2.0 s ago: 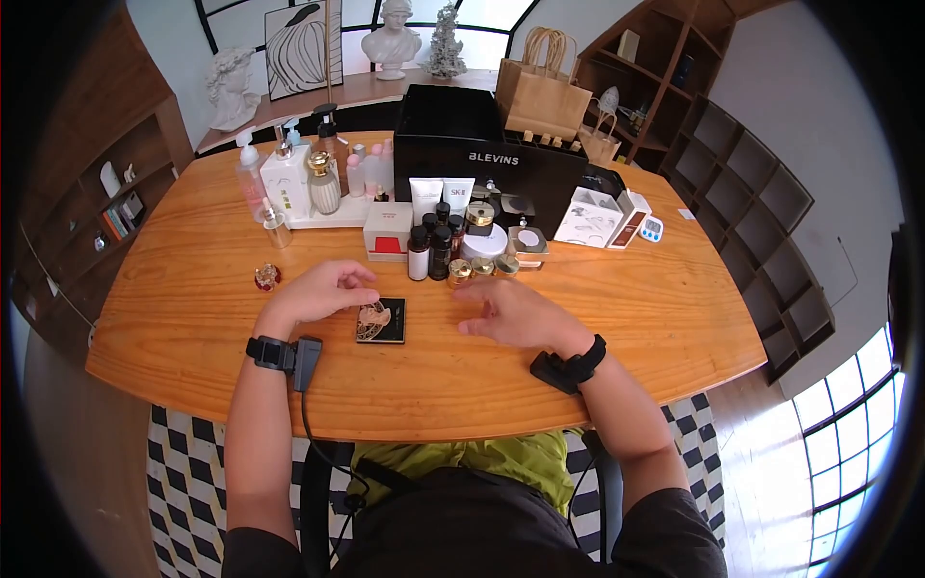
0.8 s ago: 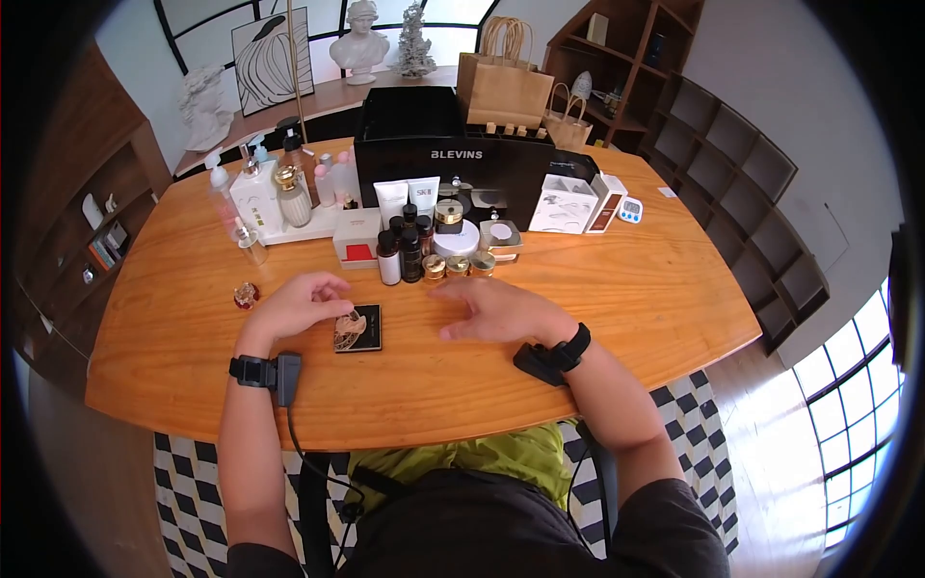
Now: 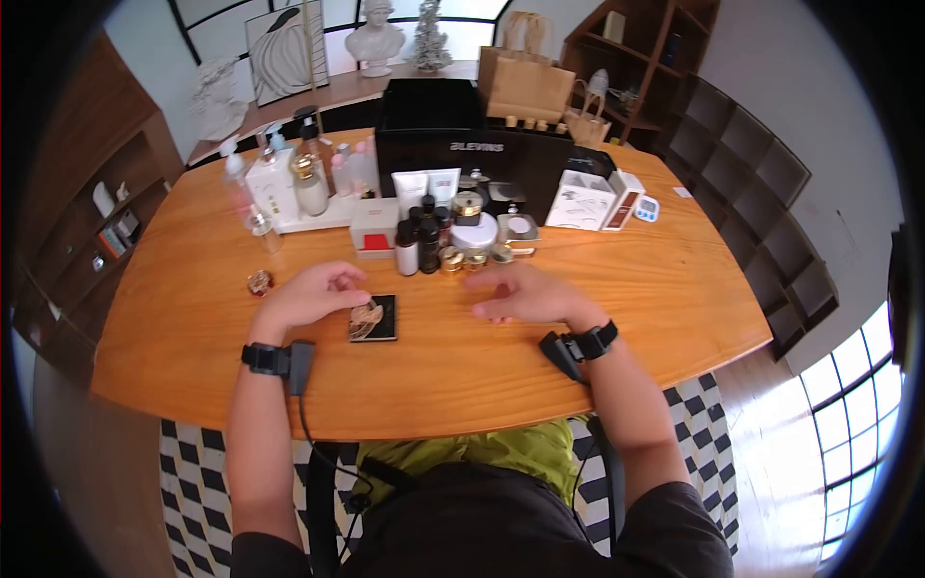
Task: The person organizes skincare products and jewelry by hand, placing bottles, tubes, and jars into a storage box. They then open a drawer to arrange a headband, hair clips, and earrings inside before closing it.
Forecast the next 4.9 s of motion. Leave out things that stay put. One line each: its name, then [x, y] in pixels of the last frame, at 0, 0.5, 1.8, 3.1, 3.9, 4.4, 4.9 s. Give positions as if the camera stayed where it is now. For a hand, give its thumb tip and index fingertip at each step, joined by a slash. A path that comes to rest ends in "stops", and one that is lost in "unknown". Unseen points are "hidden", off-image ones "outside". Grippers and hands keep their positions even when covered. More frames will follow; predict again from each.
black square compact with rose-gold ornament: [373, 318] [374, 318] [536, 222] [520, 221] stops
right hand: [475, 314]/[467, 290] [399, 349]/[388, 286] [530, 235]/[552, 226] [560, 224]/[561, 237] stops

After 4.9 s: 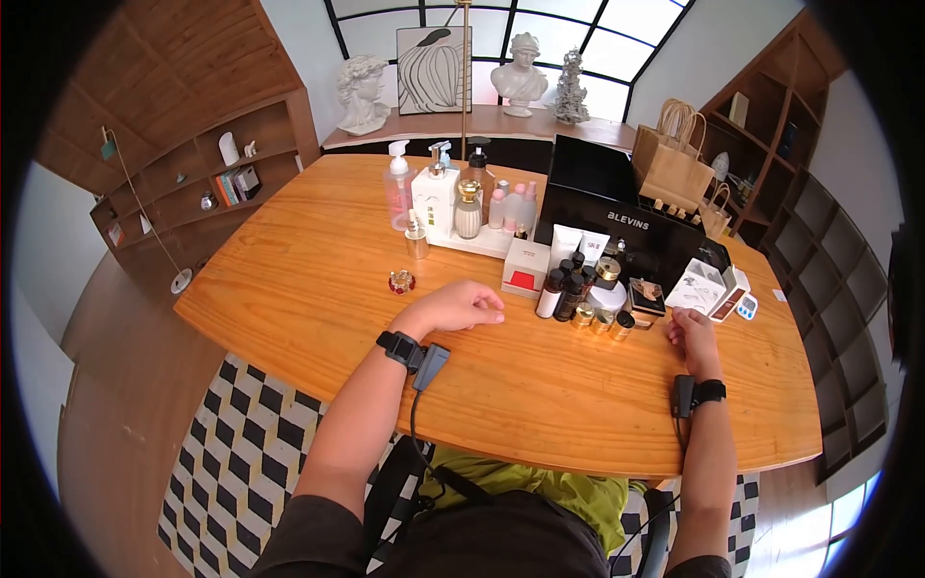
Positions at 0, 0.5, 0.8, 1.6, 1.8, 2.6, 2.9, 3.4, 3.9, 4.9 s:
left hand: [502, 319]/[500, 310] [501, 318]/[499, 310] [502, 318]/[499, 311] [502, 318]/[499, 310] [502, 318]/[499, 310] [501, 318]/[499, 310] [498, 307]/[496, 300] [421, 279]/[402, 266] [440, 288]/[427, 274] [527, 229]/[510, 224]

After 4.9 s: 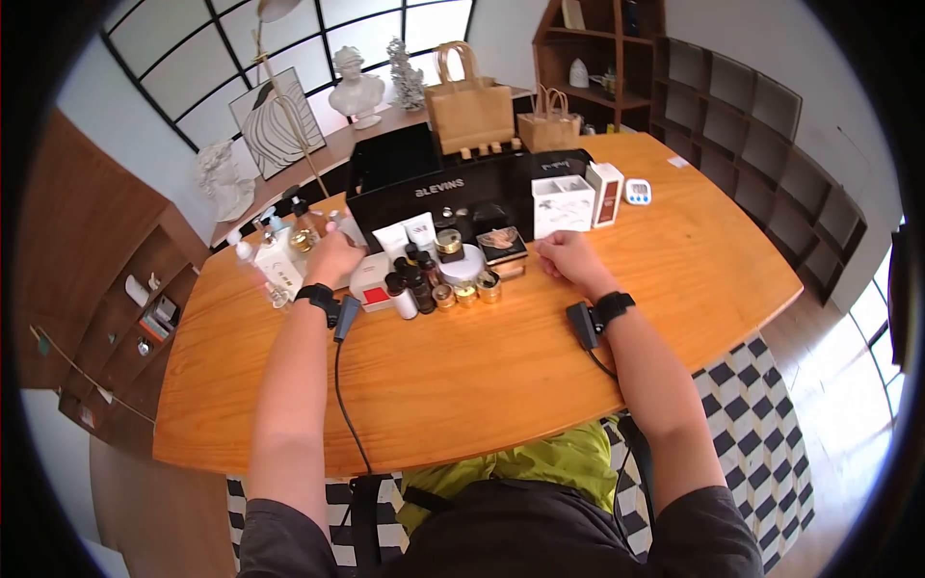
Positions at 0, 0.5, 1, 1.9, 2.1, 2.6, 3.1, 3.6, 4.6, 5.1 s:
small dark bottle with gold cap: [341, 242] [335, 236] hidden hidden [461, 258] stops
tall white carton with brown panel: [606, 194] [606, 194] [606, 194] [606, 194] [606, 194] [603, 194] [606, 196] [556, 231] [534, 225] [534, 225]
left hand: [362, 246]/[349, 249] [338, 226]/[323, 234] [453, 253]/[439, 247] [473, 246]/[454, 237] [451, 250]/[433, 236] [292, 299]/[291, 306] [314, 322]/[303, 316] [322, 329]/[308, 322] [312, 343]/[310, 328] [319, 339]/[309, 322]
right hand: [537, 242]/[541, 253] [526, 244]/[542, 256] [517, 250]/[538, 263] [516, 251]/[534, 264] [518, 246]/[535, 264] [600, 180]/[617, 174] [598, 177]/[627, 161] [554, 204]/[578, 178] [488, 275]/[496, 274] [506, 275]/[514, 288]

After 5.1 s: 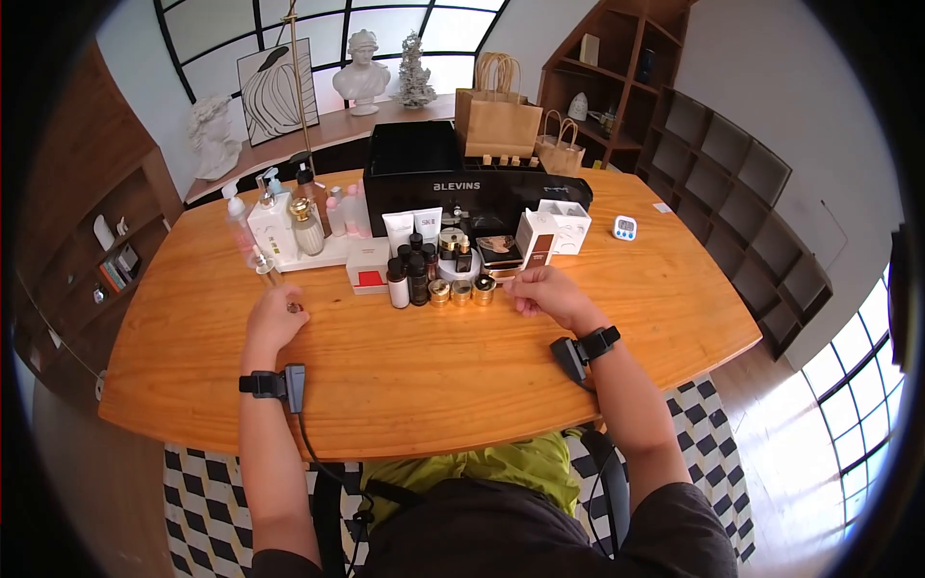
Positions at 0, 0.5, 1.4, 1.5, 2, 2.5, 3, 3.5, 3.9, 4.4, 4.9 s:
ribbed perfume bottle with gold cap: [306, 228] [306, 228] [306, 228] [306, 228] [306, 228] [306, 228] [318, 234] [317, 225] [335, 252] stops
left hand: [303, 314]/[295, 294] [304, 314]/[298, 296] [291, 274]/[287, 275] [291, 275]/[287, 275] [304, 265]/[298, 262] [311, 207]/[304, 200] [319, 212]/[305, 207] [322, 204]/[308, 192] [338, 230]/[322, 221] [345, 233]/[326, 225] [323, 218]/[305, 229]

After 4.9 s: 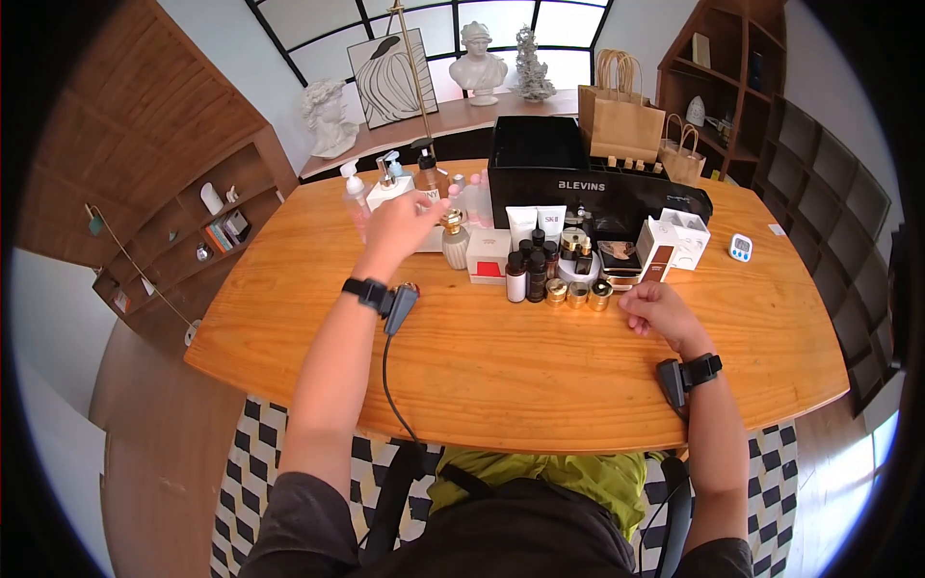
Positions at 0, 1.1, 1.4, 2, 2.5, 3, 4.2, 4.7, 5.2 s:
left hand: [444, 205]/[425, 213] [408, 273]/[403, 275] [408, 274]/[402, 274] [408, 274]/[404, 274] [410, 273]/[405, 274] [409, 259]/[407, 260] [458, 249]/[434, 221] stops
right hand: [623, 302]/[624, 309] [629, 294]/[629, 299] [628, 295]/[628, 300] [628, 295]/[629, 301] [628, 295]/[628, 301] [622, 294]/[619, 300] [607, 348]/[578, 361] [586, 334]/[561, 350] [587, 330]/[561, 347]

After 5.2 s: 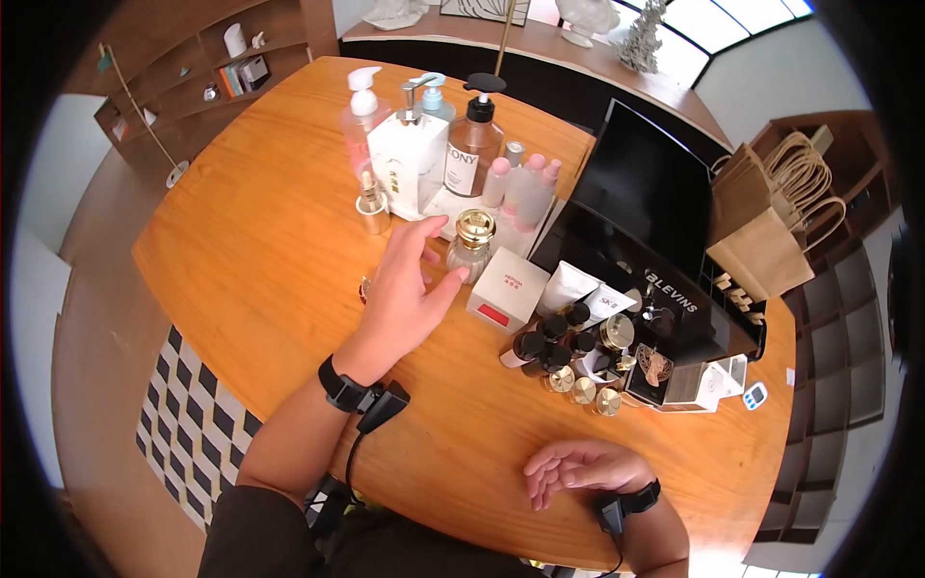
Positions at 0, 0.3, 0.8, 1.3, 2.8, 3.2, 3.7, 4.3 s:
small ornate red and gold jar: [366, 290] [366, 290] [366, 290] [374, 288] [527, 470] [518, 467] [519, 442] [515, 442]
left hand: [459, 273]/[447, 219] [458, 274]/[445, 223] [463, 283]/[448, 231] [370, 307]/[370, 264] [526, 503]/[562, 471] [513, 490]/[558, 457] [519, 462]/[537, 433] [517, 468]/[530, 437]
right hand: [563, 480]/[526, 474] [563, 475]/[526, 469] [562, 472]/[527, 465] [558, 471]/[530, 466] [572, 473]/[529, 450] [570, 466]/[534, 461] [583, 451]/[556, 461] [573, 465]/[547, 476]

